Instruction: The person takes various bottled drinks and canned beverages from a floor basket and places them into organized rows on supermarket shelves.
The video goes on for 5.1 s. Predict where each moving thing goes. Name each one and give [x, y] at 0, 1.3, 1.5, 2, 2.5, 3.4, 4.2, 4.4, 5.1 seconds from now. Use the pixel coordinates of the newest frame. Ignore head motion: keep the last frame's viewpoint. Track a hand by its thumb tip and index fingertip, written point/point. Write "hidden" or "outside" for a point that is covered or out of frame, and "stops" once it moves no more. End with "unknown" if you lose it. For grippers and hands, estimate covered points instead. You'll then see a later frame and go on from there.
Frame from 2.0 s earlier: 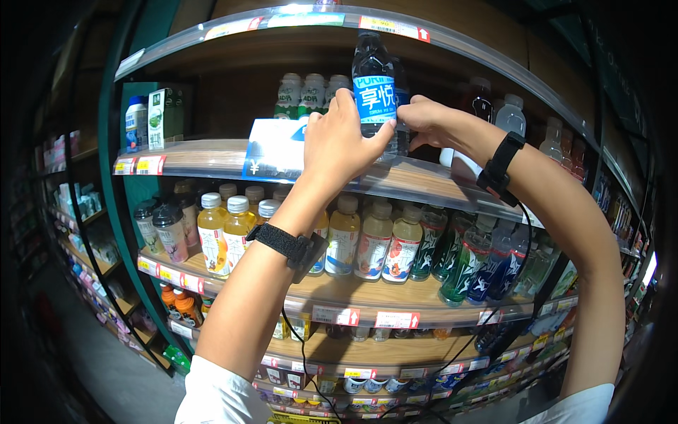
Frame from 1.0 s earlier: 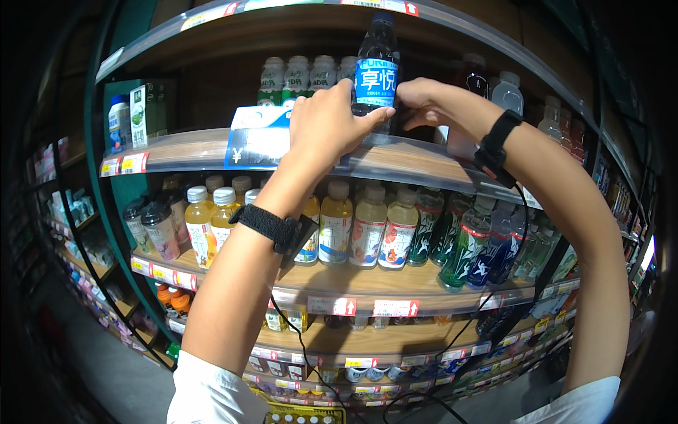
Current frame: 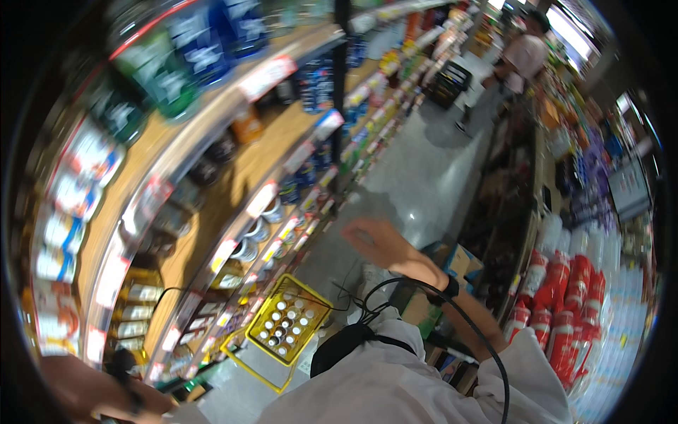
left hand: [135, 315]/[96, 253] [495, 179]/[490, 179] [507, 173]/[502, 172] [525, 157]/[520, 157] [533, 140]/[529, 140] [491, 73]/[488, 74] [473, 53]/[471, 55] [471, 55]/[470, 57] [473, 64]/[473, 66]
right hand: [360, 239]/[354, 232] [435, 284]/[430, 282] [455, 248]/[451, 247] [506, 210]/[502, 209] [523, 188]/[518, 189] [524, 107]/[522, 108] [503, 67]/[502, 67] [496, 61]/[496, 62] [476, 56]/[476, 57]

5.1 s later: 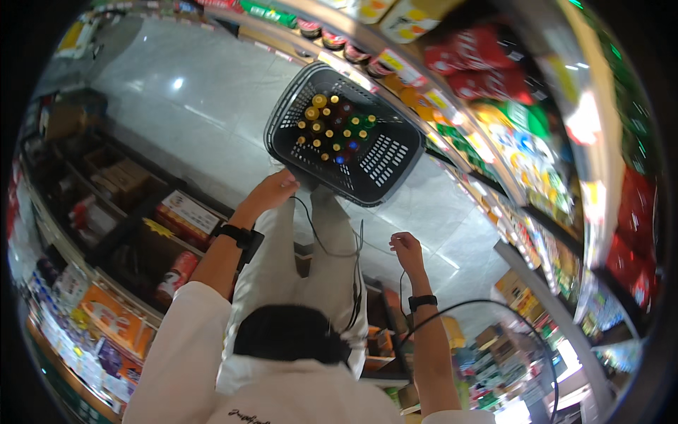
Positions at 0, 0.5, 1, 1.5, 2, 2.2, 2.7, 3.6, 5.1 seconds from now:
red Fanta bottle with blue cap: [352, 144] [352, 144] [353, 154] [351, 190] [348, 221] [339, 205] [183, 32] outside [655, 252]
left hand: [303, 181]/[299, 180] [329, 161]/[328, 164] [319, 158]/[321, 160] [314, 143]/[331, 152] [275, 218]/[306, 257] [179, 245]/[249, 307] unknown
right hand: [402, 230]/[399, 230] [349, 140]/[355, 149] [344, 150]/[356, 158] [399, 164]/[397, 186] [585, 404]/[540, 256] unknown

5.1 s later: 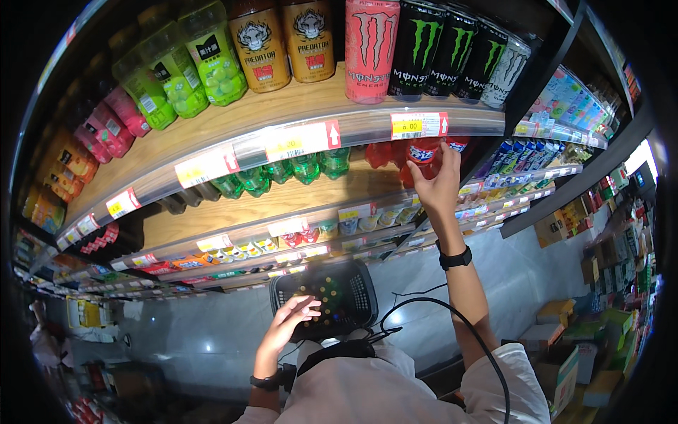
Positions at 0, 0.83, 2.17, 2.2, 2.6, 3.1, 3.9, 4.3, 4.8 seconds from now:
red Fanta bottle with blue cap: hidden hidden [325, 323] [323, 323] [322, 319] [351, 303] [397, 192] [384, 173] [364, 179]
left hand: [316, 305]/[323, 294] [314, 321]/[322, 316] [306, 342]/[309, 342] [306, 341]/[308, 342] [311, 329]/[309, 315] [343, 344]/[362, 334] [342, 290]/[323, 269] [320, 288]/[298, 270] [312, 294]/[296, 281]
right hand: [420, 163]/[447, 139] [397, 192]/[415, 180] [326, 320]/[335, 318] [324, 320]/[334, 319] [332, 293]/[340, 303] [356, 268]/[368, 272] [391, 211]/[418, 175] [378, 188]/[405, 154] [368, 194]/[384, 153]

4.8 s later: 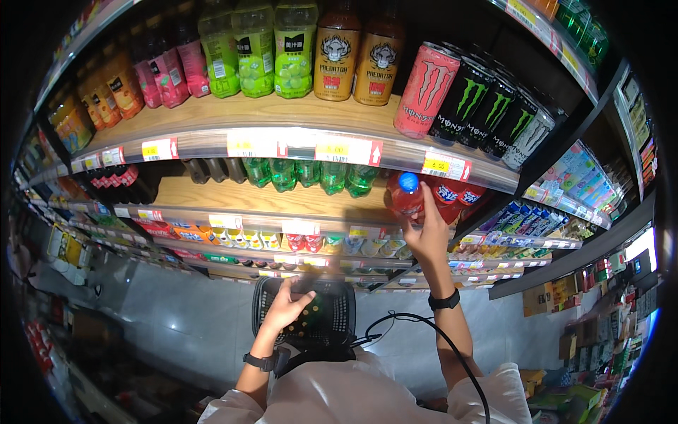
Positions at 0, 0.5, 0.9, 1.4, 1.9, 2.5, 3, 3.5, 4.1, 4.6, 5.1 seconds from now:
red Fanta bottle with blue cap: [408, 198] [426, 194] [429, 192] [413, 208] stops
green Sprite bottle with yellow cap: [315, 312] [315, 312] [315, 312] [315, 312] [315, 312] [315, 311] [306, 320] [299, 329] [292, 327] [287, 315] [296, 310]
left hand: [324, 291]/[309, 276] [329, 292]/[314, 278] [330, 298]/[314, 282] [305, 322]/[299, 314] [287, 337]/[283, 339] [291, 332]/[289, 333] [306, 327]/[303, 319] [300, 329]/[302, 329] [294, 326]/[297, 326] [290, 321]/[287, 314] [295, 316]/[289, 297]
right hand: [409, 211]/[433, 181] [425, 194]/[453, 183] [433, 196]/[461, 186] [388, 242]/[399, 231] [313, 319]/[313, 314] [315, 311]/[317, 308] [304, 304]/[308, 307] [312, 299]/[313, 290] [304, 302]/[308, 297] [283, 318]/[288, 304] [291, 316]/[295, 297]

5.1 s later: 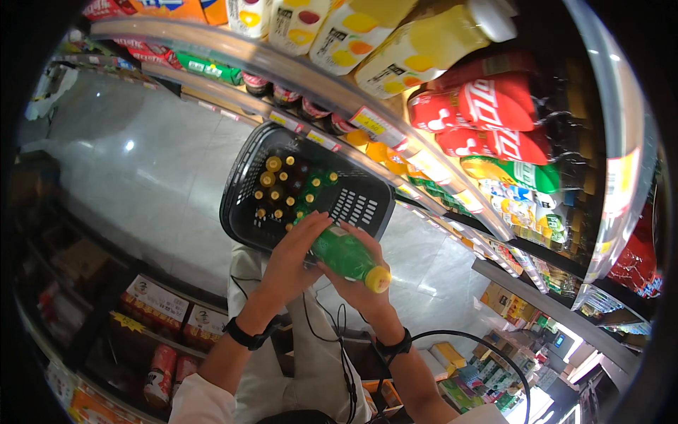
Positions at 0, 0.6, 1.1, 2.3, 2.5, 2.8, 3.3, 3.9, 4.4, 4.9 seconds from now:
green Sprite bottle with yellow cap: [343, 252] [544, 327] hidden hidden hidden hidden hidden hidden hidden hidden
green Sprite bottle with yellow cap: [329, 179] [329, 179] [329, 179] [329, 179] [329, 179] [329, 179] [329, 179] [327, 182] [321, 230] [308, 223]
left hand: [334, 261]/[340, 218] [491, 322]/[519, 270] unknown
right hand: [329, 267]/[361, 227] [524, 346]/[572, 304] unknown

